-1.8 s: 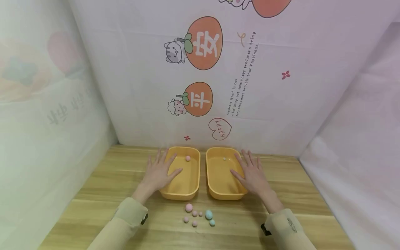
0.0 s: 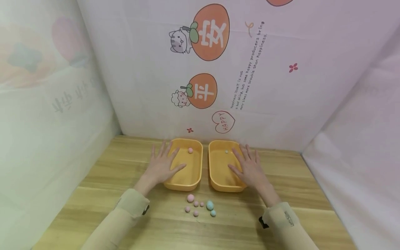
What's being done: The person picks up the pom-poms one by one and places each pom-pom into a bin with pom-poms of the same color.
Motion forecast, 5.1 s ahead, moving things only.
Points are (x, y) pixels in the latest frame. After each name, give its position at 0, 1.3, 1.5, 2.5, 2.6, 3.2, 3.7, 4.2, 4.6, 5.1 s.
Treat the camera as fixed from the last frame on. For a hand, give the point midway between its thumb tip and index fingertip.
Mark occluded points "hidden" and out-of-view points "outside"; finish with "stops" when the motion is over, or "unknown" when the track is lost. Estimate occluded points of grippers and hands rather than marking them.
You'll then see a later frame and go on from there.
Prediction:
small pink pom-pom: (196, 213) (196, 213) (196, 213) (196, 213) (196, 213) (196, 213) (195, 210) (196, 209) (198, 204) (200, 198)
left hand: (186, 156) (176, 168) stops
right hand: (235, 157) (218, 180) (215, 184) (200, 210) (200, 210) (199, 210) (197, 210) (198, 211) (199, 206) (202, 199)

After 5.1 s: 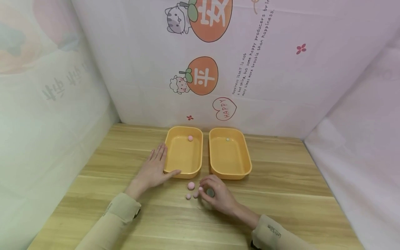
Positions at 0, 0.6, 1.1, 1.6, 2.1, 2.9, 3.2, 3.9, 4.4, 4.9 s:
small pink pom-pom: (201, 189) (201, 182) (200, 171) (199, 162) (197, 153) (195, 145) (192, 143) (193, 142) (194, 140) (195, 138)
right hand: (203, 190) (204, 183) (202, 173) (202, 163) (201, 154) (199, 146) (196, 143) (196, 142) (196, 145) (199, 159)

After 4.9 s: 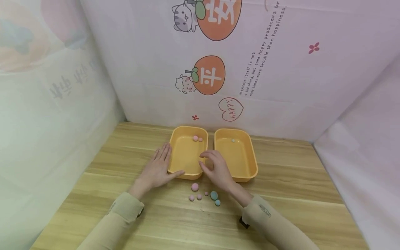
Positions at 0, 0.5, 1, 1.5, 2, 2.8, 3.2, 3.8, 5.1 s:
small pink pom-pom: (199, 197) (199, 197) (199, 197) (199, 197) (199, 197) (199, 196) (199, 195) (203, 191) (207, 172)
right hand: (204, 160) (205, 175) (207, 188) (206, 196) (205, 197) (202, 198) (202, 196) (205, 192) (211, 174)

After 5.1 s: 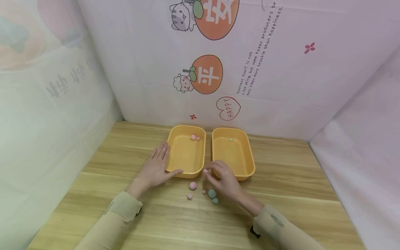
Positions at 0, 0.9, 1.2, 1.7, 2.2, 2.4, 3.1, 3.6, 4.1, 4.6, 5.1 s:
small pink pom-pom: (205, 171) (198, 152) (197, 146) (196, 142) (198, 141) (197, 143) (196, 151) stops
right hand: (209, 173) (201, 152) (201, 147) (199, 142) (201, 140) (202, 139) (211, 151) (213, 166) (211, 177) (204, 187) (204, 192)

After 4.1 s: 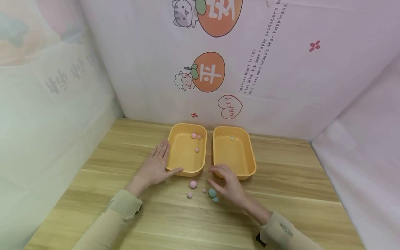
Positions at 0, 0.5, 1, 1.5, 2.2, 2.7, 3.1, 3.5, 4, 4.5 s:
tiny pink pom-pom: (204, 191) (204, 191) (204, 191) (204, 191) (204, 190) (202, 186) (201, 181) (200, 168) (199, 157) (200, 150)
right hand: (212, 176) (204, 186) (204, 191) (206, 192) (206, 190) (204, 187) (204, 183) (203, 170) (202, 158) (202, 151)

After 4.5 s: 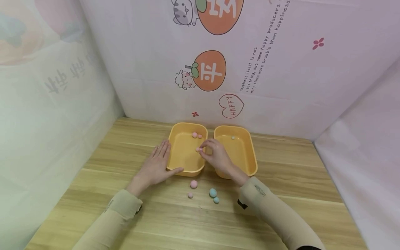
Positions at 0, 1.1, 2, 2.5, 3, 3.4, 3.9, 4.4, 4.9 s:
tiny pink pom-pom: (201, 150) (198, 140) stops
right hand: (203, 151) (200, 139) (201, 144) (203, 160) (205, 175) (204, 183) (199, 186) (196, 186) (196, 187)

